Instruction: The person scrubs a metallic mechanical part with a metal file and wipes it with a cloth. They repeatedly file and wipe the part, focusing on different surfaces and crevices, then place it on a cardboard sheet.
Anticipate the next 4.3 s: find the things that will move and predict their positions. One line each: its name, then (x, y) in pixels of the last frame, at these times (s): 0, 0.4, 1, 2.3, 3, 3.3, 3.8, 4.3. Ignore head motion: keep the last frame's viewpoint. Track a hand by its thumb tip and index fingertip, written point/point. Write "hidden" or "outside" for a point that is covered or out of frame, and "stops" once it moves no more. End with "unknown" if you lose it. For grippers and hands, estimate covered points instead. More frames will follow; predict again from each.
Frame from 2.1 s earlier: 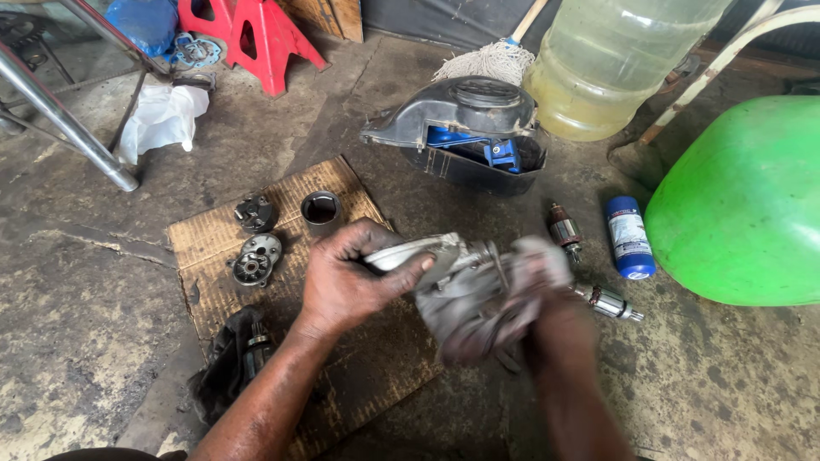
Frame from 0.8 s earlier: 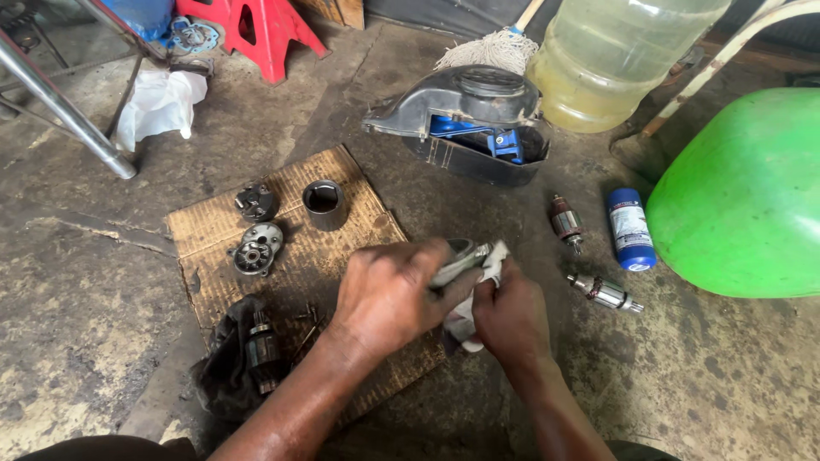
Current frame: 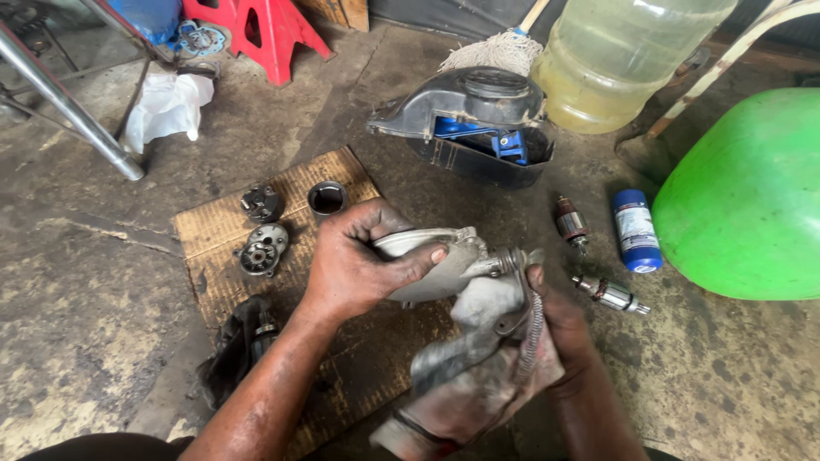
round gray metal engine cover: (433, 265) (434, 258) (382, 234) (415, 241) (456, 298) (473, 307) (520, 209) (520, 209)
dirty white and red cloth: (484, 359) (551, 226) (497, 373) (478, 244) (403, 243) (376, 242) (423, 270) (388, 260)
left hand: (435, 252)/(398, 249) (447, 267)/(427, 255) (383, 214)/(361, 219) (379, 206)/(391, 232) (409, 233)/(424, 249) (397, 231)/(384, 242) (403, 236)/(414, 220) (373, 224)/(387, 233)
right hand: (529, 270)/(485, 279) (508, 262)/(501, 241) (501, 329)/(482, 337) (432, 286)/(434, 268) (549, 237)/(488, 263) (527, 242)/(508, 259) (518, 236)/(469, 238) (460, 275)/(431, 273)

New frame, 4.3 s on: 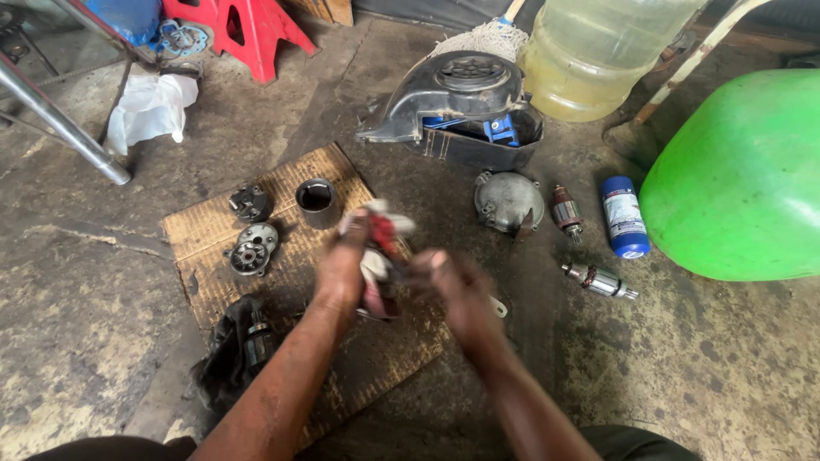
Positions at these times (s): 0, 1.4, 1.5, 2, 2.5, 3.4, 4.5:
dirty white and red cloth: (378, 256) (496, 270) (525, 249) (499, 248) (417, 316) (470, 258) (393, 232)
left hand: (362, 221)/(377, 229) (409, 252)/(459, 231) (389, 238)/(459, 230) (453, 272)/(462, 272) (437, 325)/(407, 222) (481, 293)/(434, 196) (399, 235)/(384, 213)
right hand: (448, 269)/(421, 268) (526, 230)/(503, 237) (547, 221)/(529, 219) (505, 221)/(514, 231) (471, 267)/(453, 295) (503, 230)/(457, 236) (469, 281)/(396, 250)

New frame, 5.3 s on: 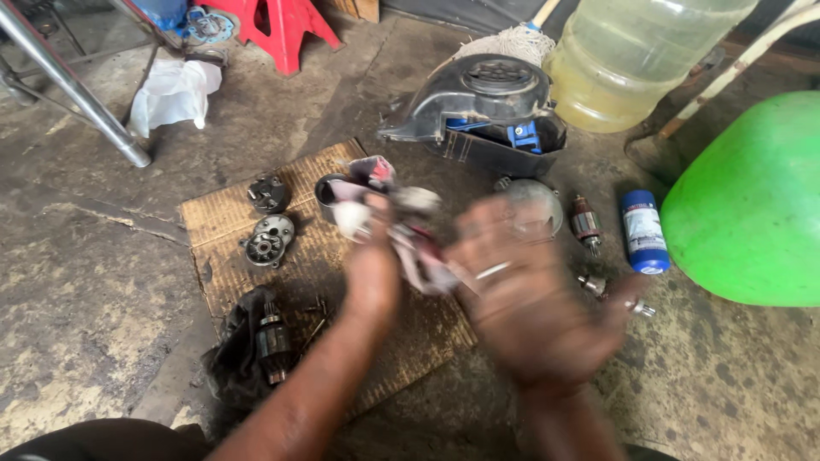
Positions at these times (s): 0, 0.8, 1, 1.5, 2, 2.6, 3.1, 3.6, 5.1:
dirty white and red cloth: (391, 224) (539, 329) (442, 269) (469, 272) (479, 279) (480, 278) (462, 261) (492, 272) (360, 265)
left hand: (378, 210)/(407, 217) (514, 316)/(488, 263) (450, 256)/(435, 239) (480, 278)/(475, 275) (425, 232)/(473, 263) (431, 231)/(504, 269) (369, 211)/(479, 225) (426, 253)/(499, 255) (340, 200)/(357, 198)
right hand: (642, 278)/(520, 204) (558, 273)/(500, 270) (455, 297)/(412, 288) (453, 289)/(436, 270) (443, 294)/(453, 263) (456, 297)/(467, 274) (466, 294)/(455, 271) (484, 255)/(478, 232) (411, 321)/(377, 293)

